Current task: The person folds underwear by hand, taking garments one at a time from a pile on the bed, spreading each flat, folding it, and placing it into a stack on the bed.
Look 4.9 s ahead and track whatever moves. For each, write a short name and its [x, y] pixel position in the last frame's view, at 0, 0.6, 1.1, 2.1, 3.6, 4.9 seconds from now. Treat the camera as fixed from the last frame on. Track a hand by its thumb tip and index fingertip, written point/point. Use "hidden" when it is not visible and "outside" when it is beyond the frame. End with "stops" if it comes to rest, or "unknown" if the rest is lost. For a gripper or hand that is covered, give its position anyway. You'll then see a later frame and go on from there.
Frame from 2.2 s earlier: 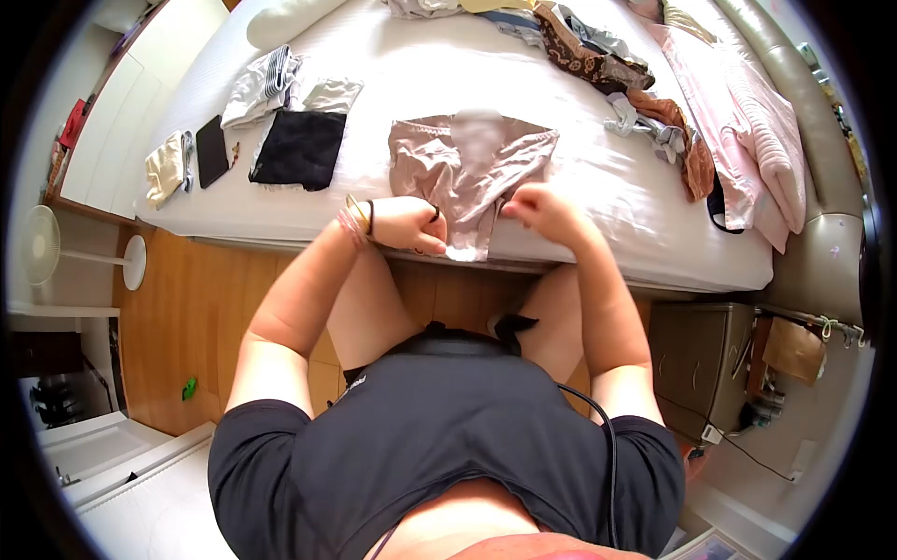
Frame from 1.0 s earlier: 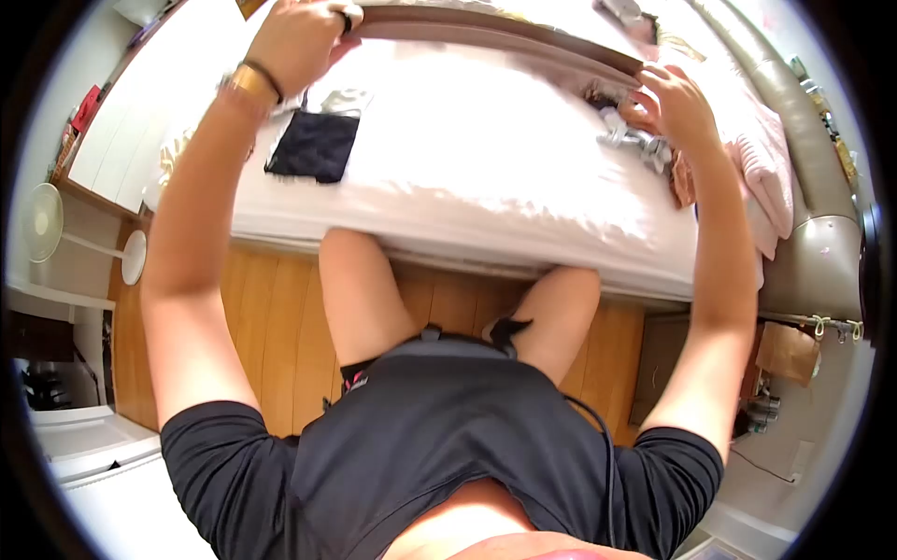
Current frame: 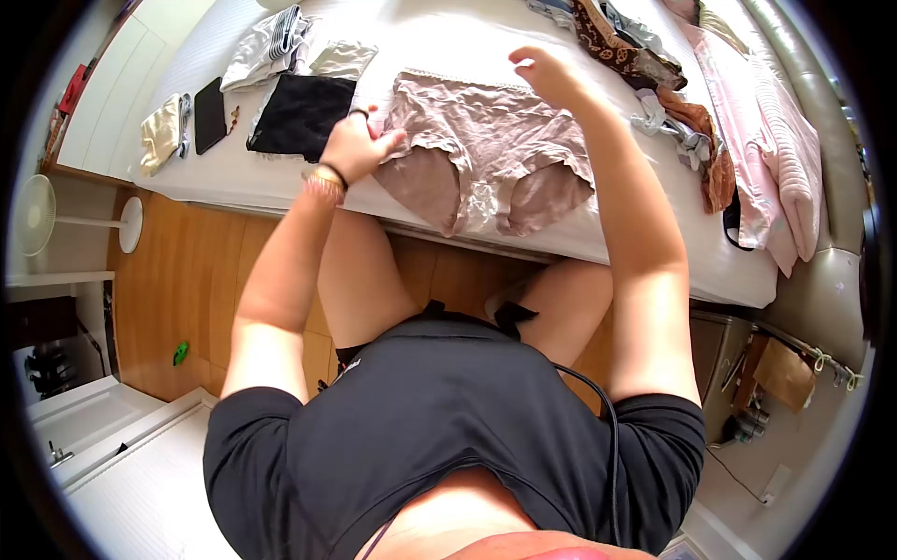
beige-pink briefs: [484, 147] [454, 157] [510, 147] [521, 155] [486, 144] [489, 156]
left hand: [401, 136]/[373, 111] [365, 158]/[361, 158] [513, 177]/[508, 172] [513, 130]/[512, 102] [487, 86]/[495, 76] [482, 148]/[496, 118]
right hand: [515, 73]/[511, 60] [411, 77]/[398, 74] [526, 89]/[514, 79] [507, 245]/[518, 205] [488, 171]/[488, 153] [506, 262]/[494, 241]

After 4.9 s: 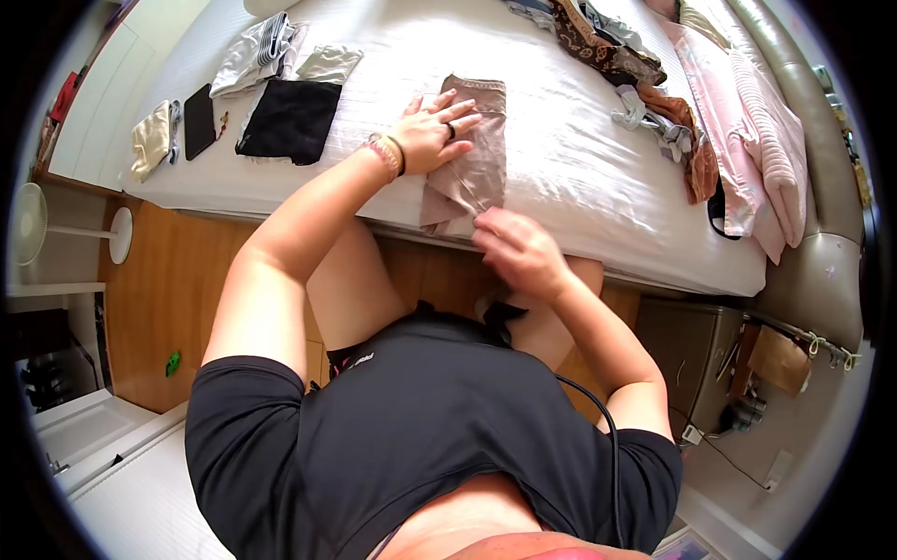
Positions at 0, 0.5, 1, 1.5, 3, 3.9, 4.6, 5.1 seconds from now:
beige-pink briefs: [472, 154] [470, 147] [474, 109] [475, 111] [469, 103] [275, 94] [290, 116] [303, 115]
left hand: [464, 146]/[478, 117] [425, 196]/[460, 179] [446, 93]/[435, 97] [462, 129]/[448, 86] [492, 133]/[490, 92] [251, 87]/[266, 73] [294, 95]/[277, 69] [311, 111]/[293, 84]
right hand: [492, 256]/[478, 235] [502, 195]/[485, 180] [501, 97]/[499, 109] [502, 100]/[506, 108] [483, 101]/[487, 82] [543, 111]/[536, 105] [533, 100]/[531, 95] [613, 57]/[612, 55]

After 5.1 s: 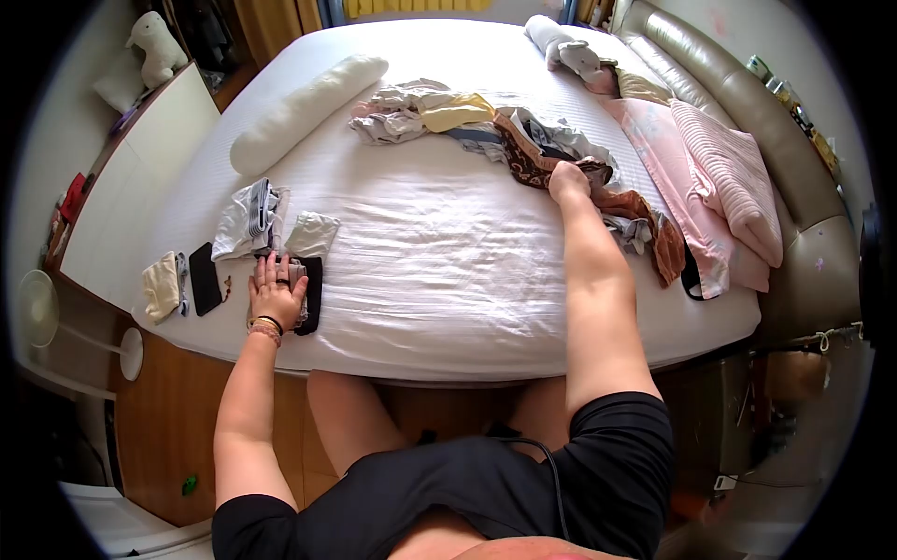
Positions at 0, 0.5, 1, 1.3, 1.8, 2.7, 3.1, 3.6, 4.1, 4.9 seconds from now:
beige-pink briefs: [296, 287] [272, 296] stops
brown patterned boxer briefs: [544, 154] [500, 309] [493, 332] [518, 360] [523, 398] [449, 259] [452, 265] [455, 268] [449, 284] [454, 302]
left hand: [302, 282]/[283, 255] [359, 277]/[348, 244] [460, 326]/[457, 319] [423, 331]/[409, 310] [412, 450]/[412, 414] [249, 233]/[245, 229] [254, 241]/[259, 236] [254, 235]/[241, 219] [253, 221]/[244, 203] [333, 346]/[328, 344]
right hand: [561, 174]/[560, 170] [535, 365]/[537, 362] [508, 324]/[511, 319] [557, 335]/[570, 320] [608, 282]/[615, 268] [659, 202]/[660, 184] [638, 247]/[638, 236] [666, 223]/[673, 210] [656, 217]/[654, 200] [585, 318]/[590, 314]

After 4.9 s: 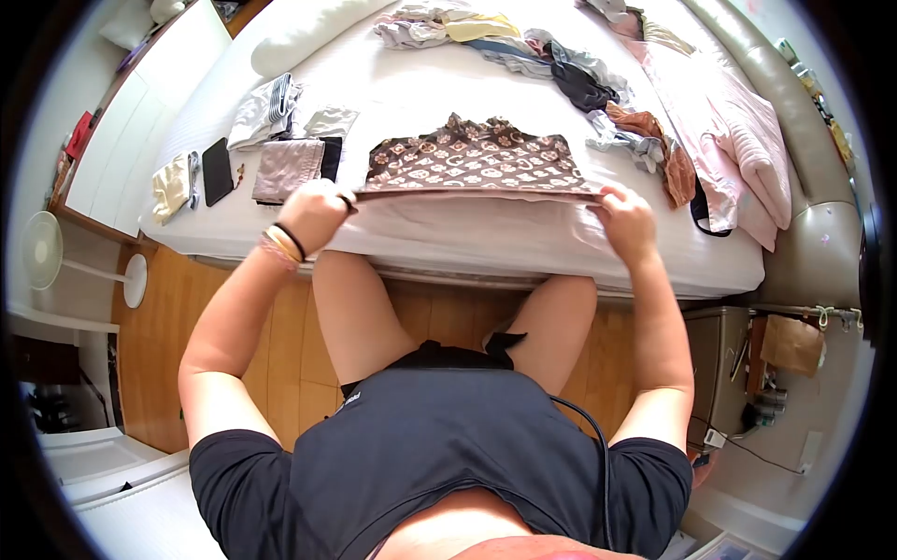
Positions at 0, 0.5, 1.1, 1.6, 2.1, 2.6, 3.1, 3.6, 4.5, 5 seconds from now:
brown patterned boxer briefs: [474, 162] [492, 225] [456, 200] [442, 204] [437, 205] [438, 204] [487, 192] [504, 207] [510, 213] [472, 191]
left hand: [346, 210]/[342, 208] [310, 119]/[313, 89] [370, 206]/[355, 204] [362, 222]/[357, 220] [339, 226]/[341, 227] [363, 210]/[354, 221] [483, 234]/[480, 227] [504, 203]/[504, 161] [558, 151]/[559, 150] [449, 149]/[451, 146]
right hand: [598, 207]/[603, 204] [659, 135]/[661, 105] [429, 129]/[421, 115] [398, 137]/[389, 140] [400, 137]/[390, 137] [396, 135]/[387, 137] [471, 134]/[463, 131] [543, 142]/[533, 128] [562, 241]/[569, 231] [445, 242]/[441, 232]

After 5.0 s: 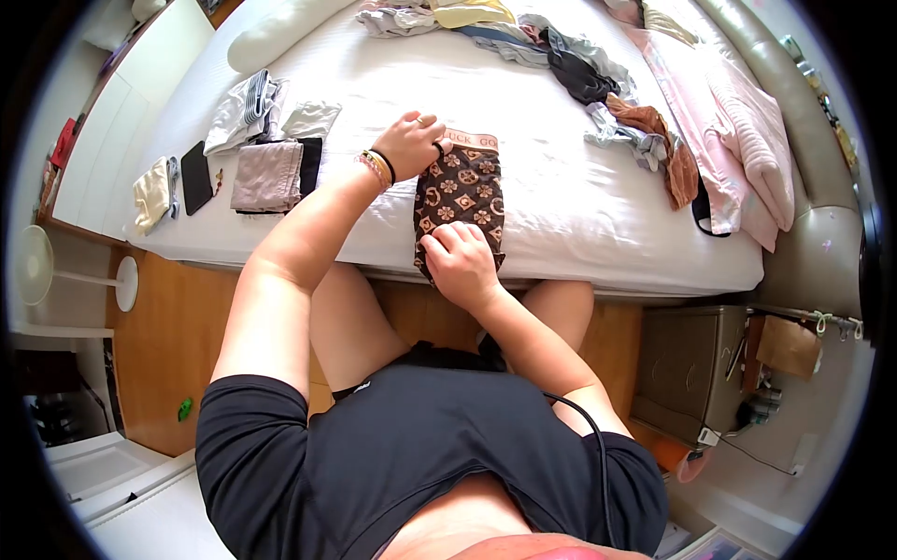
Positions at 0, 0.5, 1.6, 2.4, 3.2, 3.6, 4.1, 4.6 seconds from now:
brown patterned boxer briefs: [461, 196] [451, 211] [459, 212] [461, 176] [461, 164] [470, 164] [237, 149] [139, 198]
left hand: [436, 150]/[439, 145] [442, 153]/[454, 137] [459, 255]/[479, 214] [425, 197]/[428, 187] [460, 177]/[457, 147] [466, 191]/[479, 165] [234, 141]/[246, 128] [158, 183]/[148, 176]
right hand: [433, 253]/[428, 242] [469, 210]/[464, 199] [496, 300]/[502, 302] [500, 199]/[496, 188] [465, 172]/[480, 141] [510, 160]/[521, 146] [527, 165]/[528, 150] [525, 168]/[521, 158]

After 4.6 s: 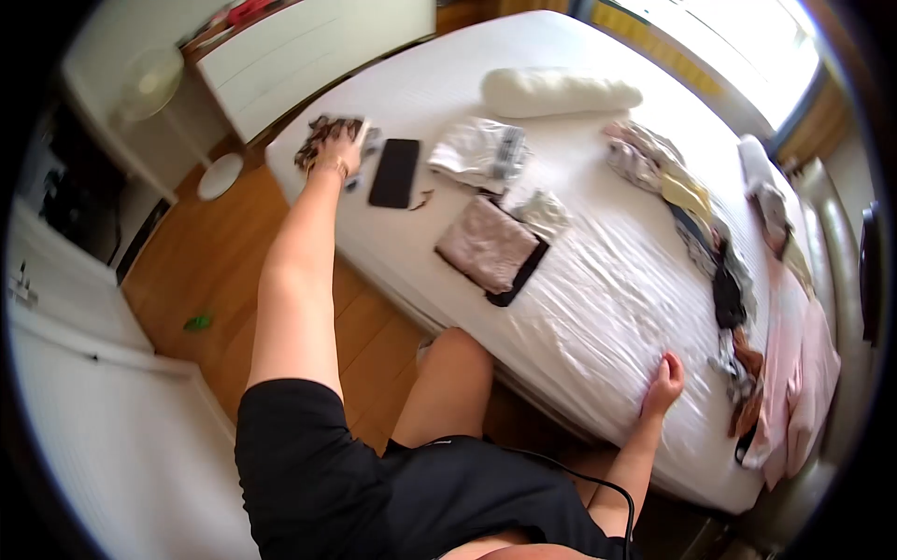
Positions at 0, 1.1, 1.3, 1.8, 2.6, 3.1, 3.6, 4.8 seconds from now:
dark gray boxer briefs with light panel: [727, 291] [731, 299] [717, 317] [692, 437] [685, 435] [736, 364] [703, 401] [612, 368]
left hand: [353, 143]/[343, 125] [728, 540]/[740, 532] outside [661, 429]/[662, 417] [614, 537]/[634, 517] [653, 231]/[654, 213] [656, 285]/[651, 268] [577, 281]/[572, 256]
right hand: [662, 362]/[664, 352] [713, 312]/[712, 311] [678, 338]/[678, 333] [741, 439]/[741, 427] [763, 408]/[766, 401] [804, 376]/[807, 371] [778, 388]/[783, 380] [685, 329]/[694, 317]

